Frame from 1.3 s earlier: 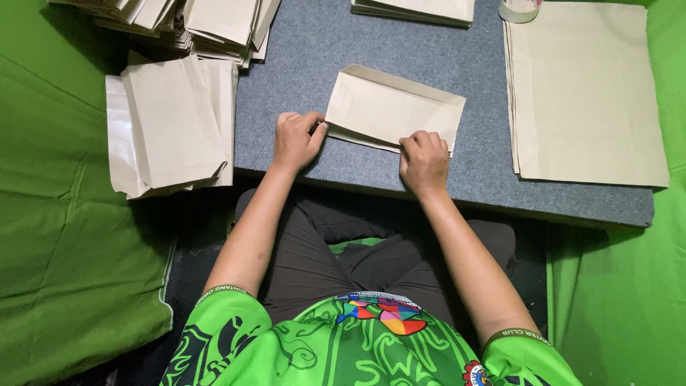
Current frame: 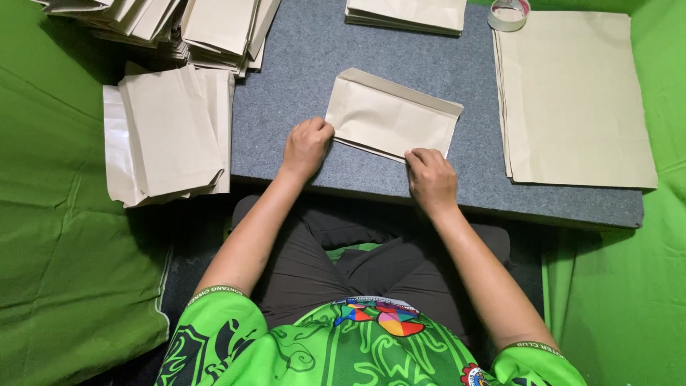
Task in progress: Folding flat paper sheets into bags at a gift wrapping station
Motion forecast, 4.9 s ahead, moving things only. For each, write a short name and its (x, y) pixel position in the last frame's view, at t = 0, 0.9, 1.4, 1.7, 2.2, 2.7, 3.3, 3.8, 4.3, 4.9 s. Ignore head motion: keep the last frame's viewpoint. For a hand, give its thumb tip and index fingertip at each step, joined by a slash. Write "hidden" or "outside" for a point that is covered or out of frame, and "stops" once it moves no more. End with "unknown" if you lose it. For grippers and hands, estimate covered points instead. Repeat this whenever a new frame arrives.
left hand: (328, 133)/(326, 138) (370, 131)/(360, 101) (379, 140)/(362, 102) (381, 146)/(362, 102) (373, 156)/(374, 126) (373, 160)/(373, 140) (370, 152)/(372, 134) (360, 143)/(364, 137) stops
right hand: (410, 159)/(407, 157) (411, 167)/(408, 156) (408, 180)/(415, 159) (410, 181)/(418, 159) (448, 177)/(454, 157) (449, 180)/(459, 155) (430, 185)/(438, 165) (429, 182)/(428, 171) (430, 181)/(426, 172) (432, 180)/(422, 170)

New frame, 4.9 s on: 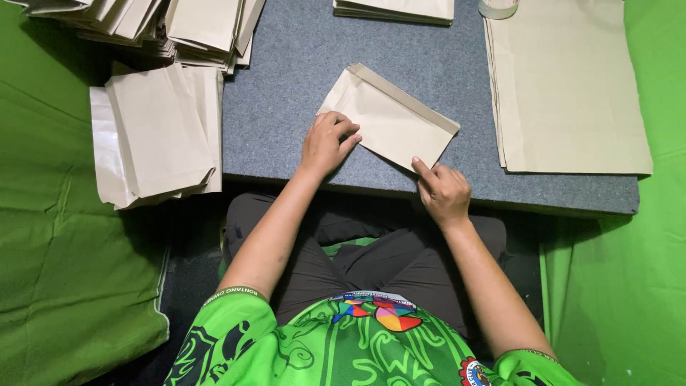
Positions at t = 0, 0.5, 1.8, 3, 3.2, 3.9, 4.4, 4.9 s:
left hand: (357, 138)/(356, 129) (358, 145)/(359, 132) (371, 135)/(347, 112) (357, 119)/(331, 95) stops
right hand: (425, 173)/(415, 163) (424, 174)/(414, 166) (420, 175)/(413, 168) (356, 140)/(355, 112) (361, 161)/(361, 124) (409, 197)/(410, 168) (353, 186)/(361, 147) (408, 213)/(410, 176)

